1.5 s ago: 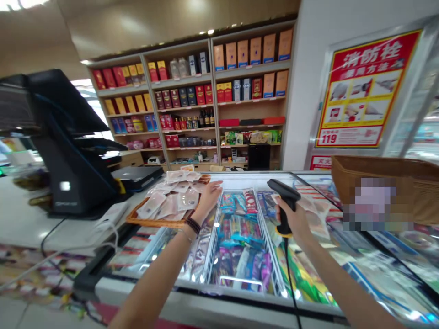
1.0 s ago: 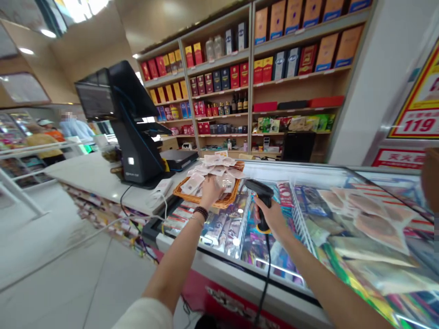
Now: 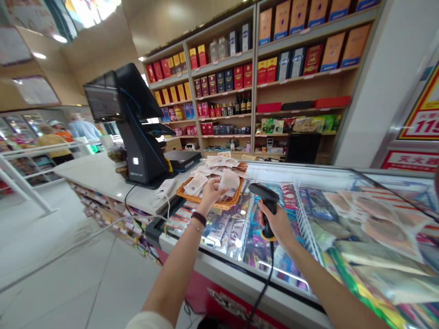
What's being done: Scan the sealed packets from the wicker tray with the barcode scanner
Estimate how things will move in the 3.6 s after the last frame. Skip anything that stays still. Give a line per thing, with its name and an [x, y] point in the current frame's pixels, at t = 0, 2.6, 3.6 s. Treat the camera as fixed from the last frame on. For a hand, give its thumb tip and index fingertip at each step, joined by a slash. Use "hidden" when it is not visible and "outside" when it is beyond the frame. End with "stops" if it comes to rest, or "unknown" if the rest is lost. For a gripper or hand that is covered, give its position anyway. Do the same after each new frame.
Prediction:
black and yellow barcode scanner: [267, 203] [365, 203] [269, 204]
left hand: [231, 188]/[222, 183] [282, 182]/[281, 177] [205, 188]/[208, 183]
right hand: [257, 201]/[262, 212] [348, 197]/[350, 210] [259, 203]/[264, 213]

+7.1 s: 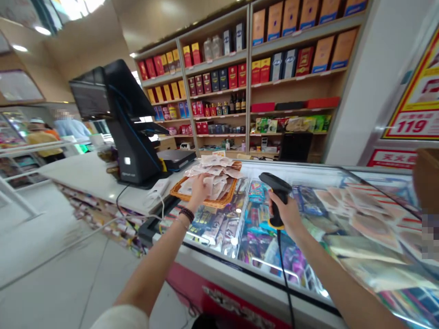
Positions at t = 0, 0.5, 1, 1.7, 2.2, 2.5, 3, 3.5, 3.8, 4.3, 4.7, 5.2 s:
black and yellow barcode scanner: [277, 193] [278, 201] [277, 202] [266, 202] [281, 202] [341, 209] outside [338, 201] [274, 193] [271, 199] [270, 201] [263, 202]
clear sealed packet: hidden [206, 178] [222, 171] [233, 179] [237, 178] [279, 187] [362, 198] hidden hidden hidden hidden hidden
clear sealed packet: hidden hidden hidden [192, 185] [192, 185] [192, 185] [192, 185] [192, 185] [192, 185] [197, 179] [221, 175] [231, 174]
left hand: [205, 186]/[211, 177] [202, 190]/[207, 180] [221, 173]/[215, 169] [233, 179]/[226, 174] [235, 176]/[230, 172] [276, 182]/[269, 179] [367, 194]/[353, 182] [273, 184]/[271, 176] [209, 181]/[212, 173] [197, 189]/[191, 183] [221, 184]/[216, 177] [232, 182]/[222, 182]
right hand: [267, 191]/[272, 200] [268, 198]/[273, 207] [267, 199]/[271, 209] [259, 204]/[265, 217] [272, 201]/[277, 215] [328, 203]/[331, 218] [408, 225]/[414, 241] [324, 196]/[327, 209] [264, 192]/[270, 204] [261, 197]/[266, 207] [261, 198]/[266, 210] [254, 204]/[262, 216]

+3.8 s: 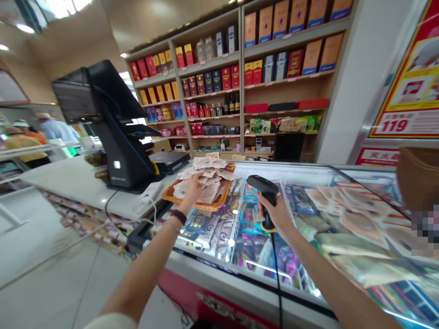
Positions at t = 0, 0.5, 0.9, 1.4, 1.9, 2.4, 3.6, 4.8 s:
black and yellow barcode scanner: [265, 195] [263, 201] [262, 203] [255, 204] [263, 205] [373, 216] [264, 194] hidden
clear sealed packet: [182, 187] [190, 182] [214, 178] [223, 177] [224, 176] [294, 190] hidden hidden
clear sealed packet: hidden hidden hidden hidden hidden hidden [210, 187] [219, 181]
left hand: [202, 184]/[204, 175] [189, 192]/[184, 187] [214, 186]/[209, 179] [224, 185]/[215, 184] [225, 184]/[217, 184] [290, 193]/[279, 193] [210, 184]/[211, 178] [213, 181]/[209, 182]
right hand: [256, 194]/[262, 206] [253, 199]/[258, 209] [253, 200]/[258, 212] [246, 206]/[254, 219] [253, 206]/[259, 219] [356, 207]/[358, 222] [253, 193]/[260, 204] unknown

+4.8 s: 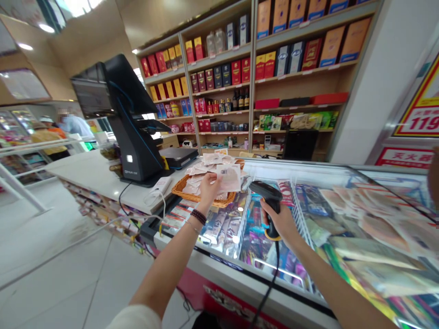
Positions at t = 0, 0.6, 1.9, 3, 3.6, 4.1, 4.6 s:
clear sealed packet: [229, 177] [238, 183] [345, 196] stops
left hand: [222, 177]/[218, 178] [231, 185]/[228, 183] [360, 197]/[358, 193] [214, 178]/[211, 187] [218, 184]/[213, 189] [223, 186]/[214, 186] [219, 187]/[214, 185]

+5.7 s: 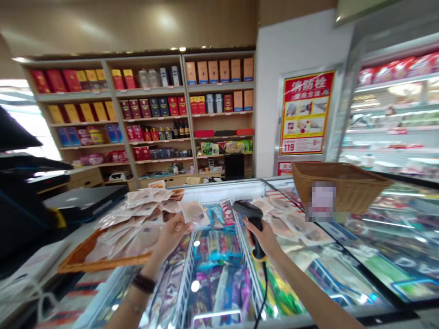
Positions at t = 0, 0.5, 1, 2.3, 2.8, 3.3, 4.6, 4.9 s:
black and yellow barcode scanner: [252, 221] [331, 222] hidden [203, 229] [200, 235] [218, 231] [263, 211] [207, 212]
clear sealed packet: [194, 214] [276, 208] hidden hidden hidden hidden hidden hidden
clear sealed packet: hidden hidden hidden [156, 214] [163, 213] [171, 211] hidden hidden
left hand: [195, 227]/[187, 227] [273, 213]/[266, 212] [228, 213]/[230, 208] [157, 224]/[157, 223] unknown
right hand: [243, 220]/[249, 232] [315, 215]/[323, 229] unknown

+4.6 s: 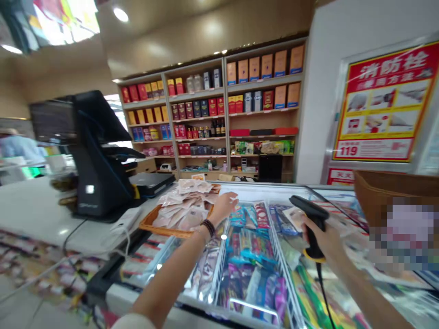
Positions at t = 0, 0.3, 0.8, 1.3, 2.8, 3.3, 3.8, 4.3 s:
black and yellow barcode scanner: [311, 220] [247, 208] [230, 219] [242, 221] [392, 245] [387, 248] [275, 210] [236, 223]
clear sealed packet: hidden [212, 198] [212, 199] [219, 202] [304, 210] [319, 221] hidden hidden
left hand: [237, 201]/[238, 198] [205, 194]/[204, 199] [212, 201]/[209, 204] [219, 206]/[214, 208] [303, 207]/[295, 209] [303, 212]/[302, 214] unknown
right hand: [299, 215]/[304, 227] [239, 206]/[244, 215] [221, 217]/[228, 228] [233, 219]/[239, 231] [368, 232]/[375, 252] [365, 234]/[374, 255] [266, 207]/[271, 220] [228, 221]/[235, 234]

